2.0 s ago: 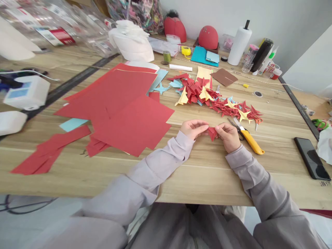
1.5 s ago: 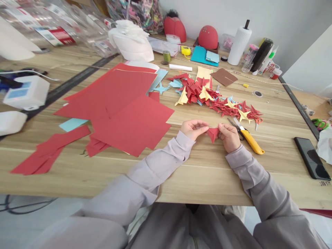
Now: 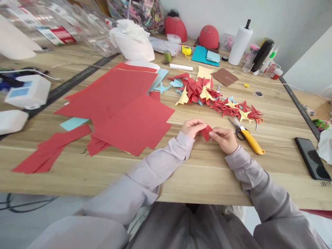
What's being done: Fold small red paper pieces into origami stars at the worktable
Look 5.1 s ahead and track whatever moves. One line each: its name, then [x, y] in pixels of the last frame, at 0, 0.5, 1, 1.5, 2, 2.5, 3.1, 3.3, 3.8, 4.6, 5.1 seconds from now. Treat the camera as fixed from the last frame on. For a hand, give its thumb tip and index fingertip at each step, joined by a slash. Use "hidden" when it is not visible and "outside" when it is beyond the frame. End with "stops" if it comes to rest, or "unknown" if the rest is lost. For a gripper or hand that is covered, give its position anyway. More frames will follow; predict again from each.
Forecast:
small red folded origami paper: [206, 133] [209, 133] [212, 128] [213, 129] [212, 133] [210, 129] [214, 128] [213, 129] [213, 129] [216, 125] [215, 126]
left hand: [208, 124]/[206, 126] [211, 126]/[209, 125] [212, 131]/[213, 125] [211, 129]/[208, 131] [209, 133]/[212, 135] [205, 129]/[208, 130] [208, 129]/[211, 131] [207, 128]/[210, 130] [210, 129]/[213, 127] [214, 125]/[214, 122] [215, 122]/[213, 122]
right hand: [209, 134]/[208, 137] [211, 131]/[210, 133] [215, 127]/[214, 130] [214, 128]/[213, 130] [213, 129]/[212, 128] [212, 131]/[212, 129] [211, 131]/[212, 126] [213, 129]/[214, 129] [212, 129]/[211, 128] [217, 125]/[214, 123] [216, 127]/[213, 123]

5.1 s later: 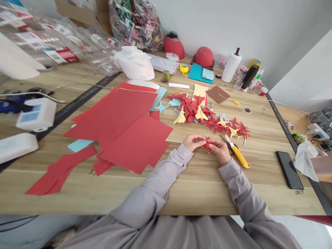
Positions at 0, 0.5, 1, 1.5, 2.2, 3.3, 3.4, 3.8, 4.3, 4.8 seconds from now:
small red folded origami paper: [207, 145] [208, 143] [208, 143] [208, 144] [205, 147] [205, 150] [204, 150] [204, 151] [205, 149] [207, 146]

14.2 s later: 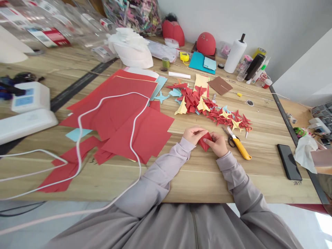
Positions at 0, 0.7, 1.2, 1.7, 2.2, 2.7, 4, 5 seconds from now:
small red folded origami paper: [205, 141] [205, 134] [205, 134] [205, 137] [205, 137] [205, 138] [205, 142] [206, 140]
right hand: [203, 140]/[207, 140] [212, 132]/[208, 135] [210, 134]/[207, 135] [208, 135]/[208, 136] stops

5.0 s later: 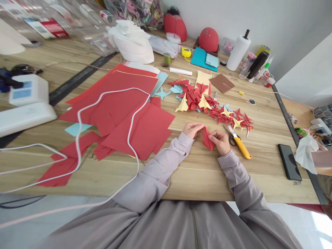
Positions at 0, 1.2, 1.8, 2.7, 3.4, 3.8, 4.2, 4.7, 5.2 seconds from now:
left hand: [205, 125]/[207, 127] [208, 126]/[208, 131] [207, 127]/[206, 130] [209, 133]/[209, 129] [208, 130]/[208, 127] [210, 132]/[209, 129] [210, 134]/[209, 128] [208, 129]/[206, 125] [211, 138]/[210, 129]
right hand: [208, 136]/[210, 138] [206, 136]/[208, 137] [207, 136]/[208, 137] [214, 130]/[211, 134] [211, 132]/[211, 133] [210, 133]/[210, 136] [209, 133]/[210, 139] [207, 137]/[208, 137] [213, 130]/[213, 134]

